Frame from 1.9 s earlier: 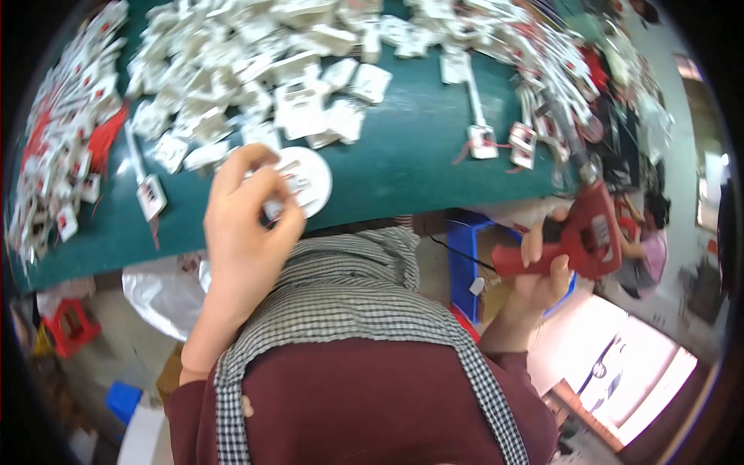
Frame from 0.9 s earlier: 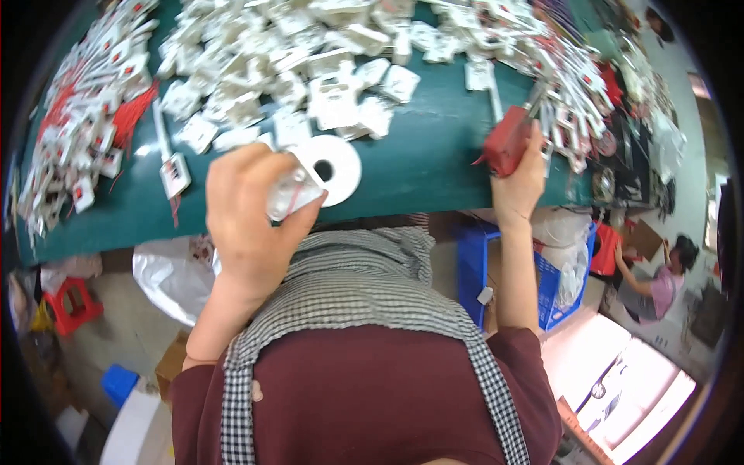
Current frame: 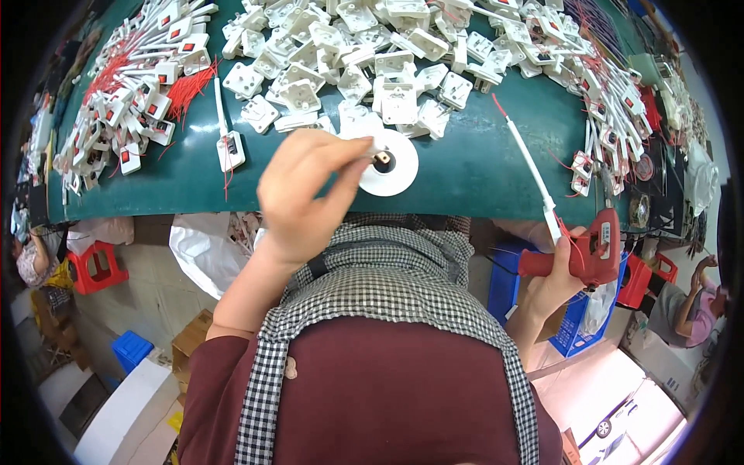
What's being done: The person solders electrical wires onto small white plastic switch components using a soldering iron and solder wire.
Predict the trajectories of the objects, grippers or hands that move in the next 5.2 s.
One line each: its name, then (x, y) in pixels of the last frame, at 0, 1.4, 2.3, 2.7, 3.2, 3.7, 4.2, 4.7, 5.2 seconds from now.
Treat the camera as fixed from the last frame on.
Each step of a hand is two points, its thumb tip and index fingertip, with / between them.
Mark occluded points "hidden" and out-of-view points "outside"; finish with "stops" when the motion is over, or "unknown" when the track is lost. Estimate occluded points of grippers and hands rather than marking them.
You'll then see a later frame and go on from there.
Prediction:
red soldering gun: (594, 249) (502, 175) (520, 172) (526, 204) (520, 178) (494, 182) (537, 235) (517, 281) (511, 283)
white switch housing with stem and red wires: (552, 219) (423, 212) (408, 205) (397, 186) (376, 208) (321, 173) (355, 184) (336, 187) (338, 189)
white plastic plug base: (377, 149) (388, 161) stops
left hand: (361, 159)/(363, 141) (443, 264)/(453, 153) (428, 228)/(435, 165) (404, 186)/(409, 171) (409, 214)/(405, 201) (356, 172)/(357, 159) (369, 175)/(365, 169) stops
right hand: (560, 236)/(591, 231) (424, 260)/(538, 120) (428, 184)/(571, 118) (408, 242)/(540, 131) (418, 195)/(523, 116) (424, 199)/(519, 134) (502, 265)/(504, 208) (471, 317)/(488, 248) (465, 298)/(480, 256)

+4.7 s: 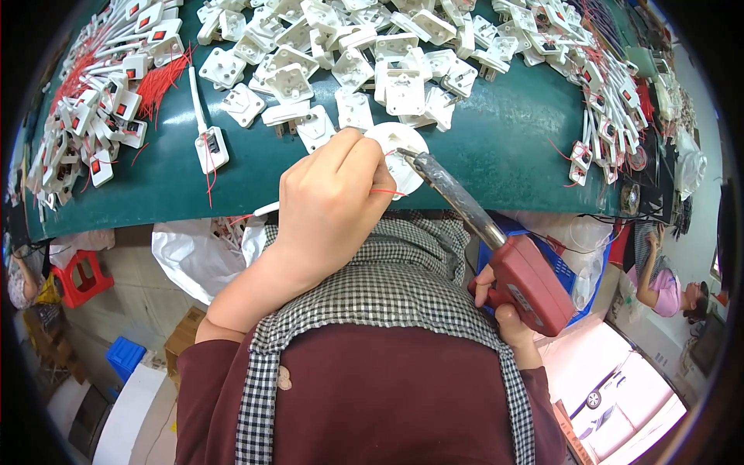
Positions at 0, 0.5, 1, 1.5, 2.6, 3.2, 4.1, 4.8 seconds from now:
red soldering gun: (523, 277) (513, 275) (518, 278) (471, 130) (546, 275) (540, 269) (639, 277) (612, 184)
white switch housing with stem and red wires: (337, 188) (340, 190) (341, 190) (344, 186) (370, 181) (376, 183) (352, 178) (158, 305)
white plastic plug base: (399, 159) (399, 159) (399, 159) (402, 159) (401, 158) (401, 158) (390, 159) (133, 269)
white switch housing with stem and red wires: (581, 156) (581, 156) (581, 156) (581, 156) (581, 156) (581, 156) (581, 156) (587, 174)
left hand: (372, 168)/(366, 170) (371, 171)/(371, 168) (369, 170)/(371, 170) (374, 171)/(370, 161) (385, 176)/(376, 170) (386, 177)/(379, 170) (369, 171)/(361, 165) (146, 282)/(132, 279)
right hand: (480, 315)/(491, 242) (467, 290)/(482, 249) (469, 311)/(497, 242) (421, 178)/(445, 84) (503, 317)/(510, 245) (505, 305)/(514, 240) (618, 295)/(640, 242) (588, 174)/(640, 182)

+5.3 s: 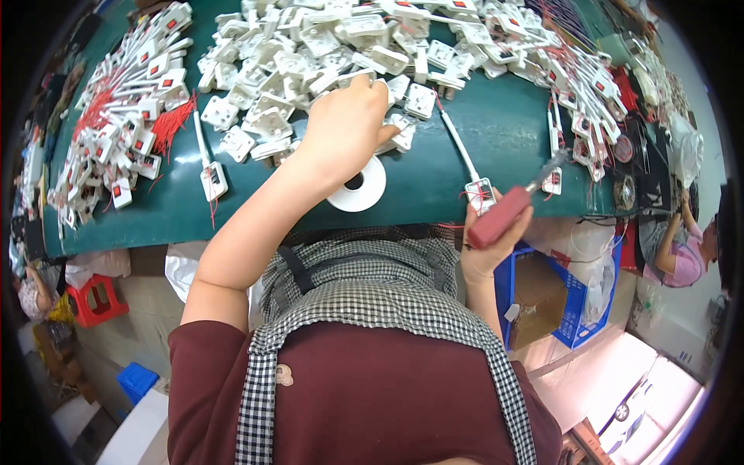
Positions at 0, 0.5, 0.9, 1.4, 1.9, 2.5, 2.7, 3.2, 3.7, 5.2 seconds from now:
red soldering gun: (502, 215) (530, 221) (569, 241) (535, 207) (460, 175) (459, 164) (447, 190) (474, 164) (438, 190) (471, 234)
white switch housing with stem and red wires: (480, 194) (495, 194) (524, 200) (458, 186) (387, 223) (391, 226) (378, 231) (365, 231) (251, 109) (188, 126)
white plastic plug base: (381, 102) (351, 183) (344, 179) stops
left hand: (390, 128)/(373, 104) (350, 198)/(353, 170) (344, 193)/(341, 167) (354, 216)/(355, 176) (386, 265)/(409, 164) (396, 227)/(408, 166) (402, 221)/(418, 190) (390, 221)/(398, 226) (211, 91)/(232, 76) (155, 90)/(172, 80)
right hand: (471, 210)/(533, 208) (491, 208)/(559, 210) (519, 218)/(564, 209) (455, 205)/(547, 159) (392, 250)/(468, 113) (398, 237)/(463, 107) (385, 269)/(462, 118) (411, 213)/(482, 110) (371, 224)/(453, 137) (412, 254)/(480, 183)

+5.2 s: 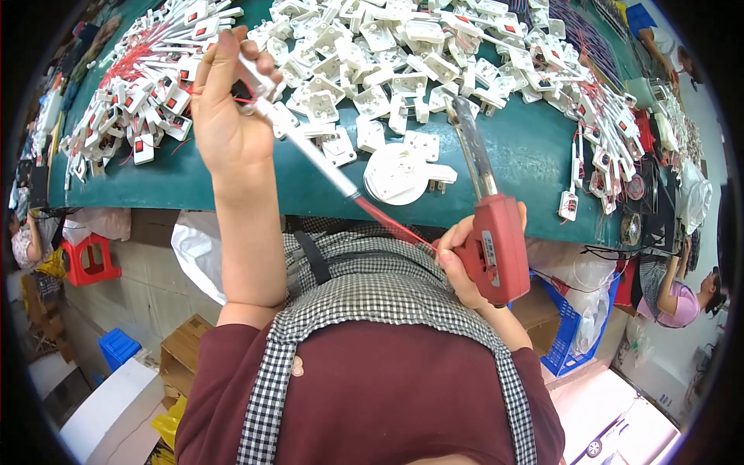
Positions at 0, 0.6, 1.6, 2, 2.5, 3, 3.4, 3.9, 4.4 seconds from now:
red soldering gun: (498, 242) (515, 236) (537, 276) (516, 292) (506, 293) (541, 231) (439, 145) (452, 168) (550, 226)
white switch housing with stem and red wires: (250, 84) (367, 168) (368, 186) (367, 188) (368, 188) (366, 185) hidden hidden hidden
left hand: (220, 40)/(239, 36) (384, 169)/(381, 158) (385, 177)/(389, 170) (384, 178)/(391, 168) (384, 180)/(391, 170) (385, 179)/(386, 173) (389, 190)/(392, 170) (391, 207)/(394, 198) (380, 186)/(390, 180)
right hand: (438, 254)/(513, 196) (458, 252)/(506, 189) (512, 307)/(498, 259) (472, 310)/(490, 259) (455, 316)/(485, 257) (508, 268)/(498, 224) (409, 197)/(443, 92) (401, 200)/(477, 134) (508, 245)/(513, 210)

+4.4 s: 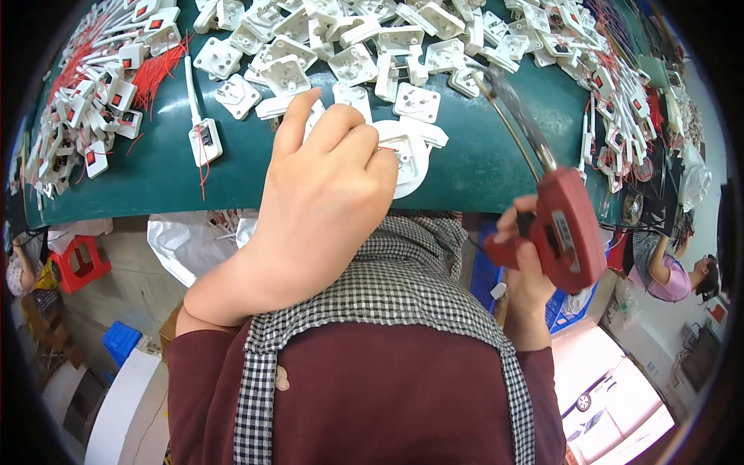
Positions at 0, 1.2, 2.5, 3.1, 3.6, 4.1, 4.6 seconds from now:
red soldering gun: (564, 223) (551, 273) (590, 186) (591, 223) (584, 265) (606, 235) (513, 203)
white plastic plug base: (401, 159) (401, 159) (379, 164) hidden hidden hidden hidden
white switch housing with stem and red wires: (581, 174) (581, 174) (578, 176) (571, 201) (564, 234) (564, 218) (442, 255)
white plastic plug base: (430, 134) (430, 134) (430, 134) (430, 134) (390, 147) (393, 150) (398, 162)
left hand: (364, 172)/(376, 166) (377, 171)/(377, 165) (366, 177)/(386, 140) (364, 163)/(361, 132) (398, 155)/(390, 139) (397, 195)/(405, 172) (458, 252)/(463, 181)
right hand: (517, 245)/(521, 195) (516, 298)/(518, 251) (564, 181)/(614, 188) (556, 202)/(614, 220) (547, 240)/(575, 235) (537, 226)/(628, 217) (425, 262)/(551, 135)

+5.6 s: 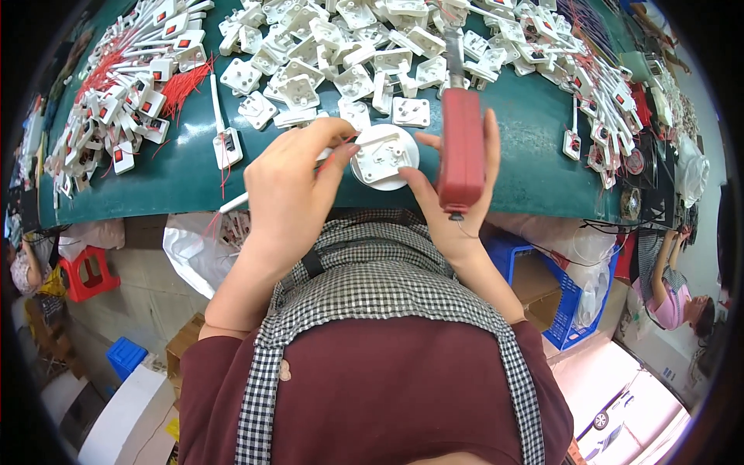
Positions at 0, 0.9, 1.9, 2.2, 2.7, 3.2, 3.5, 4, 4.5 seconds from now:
red soldering gun: (460, 145) (537, 269) (517, 267) (513, 265) (551, 209) (426, 131) (438, 133) (443, 143) (568, 246)
white switch housing with stem and red wires: (305, 169) (359, 169) (356, 173) (354, 174) (351, 174) (350, 173) (331, 169) (335, 177) (339, 187)
left hand: (350, 149)/(349, 137) (371, 159)/(368, 155) (372, 164)/(369, 157) (372, 163)/(369, 157) (372, 163)/(371, 159) (366, 187)/(358, 156) (347, 161)/(356, 163) (365, 169)/(359, 154) (372, 183)/(377, 169)
right hand: (404, 174)/(484, 113) (501, 299)/(503, 238) (466, 290)/(481, 248) (464, 285)/(484, 239) (505, 237)/(516, 183) (404, 187)/(413, 86) (388, 189)/(441, 96) (380, 189)/(451, 105) (538, 273)/(528, 220)

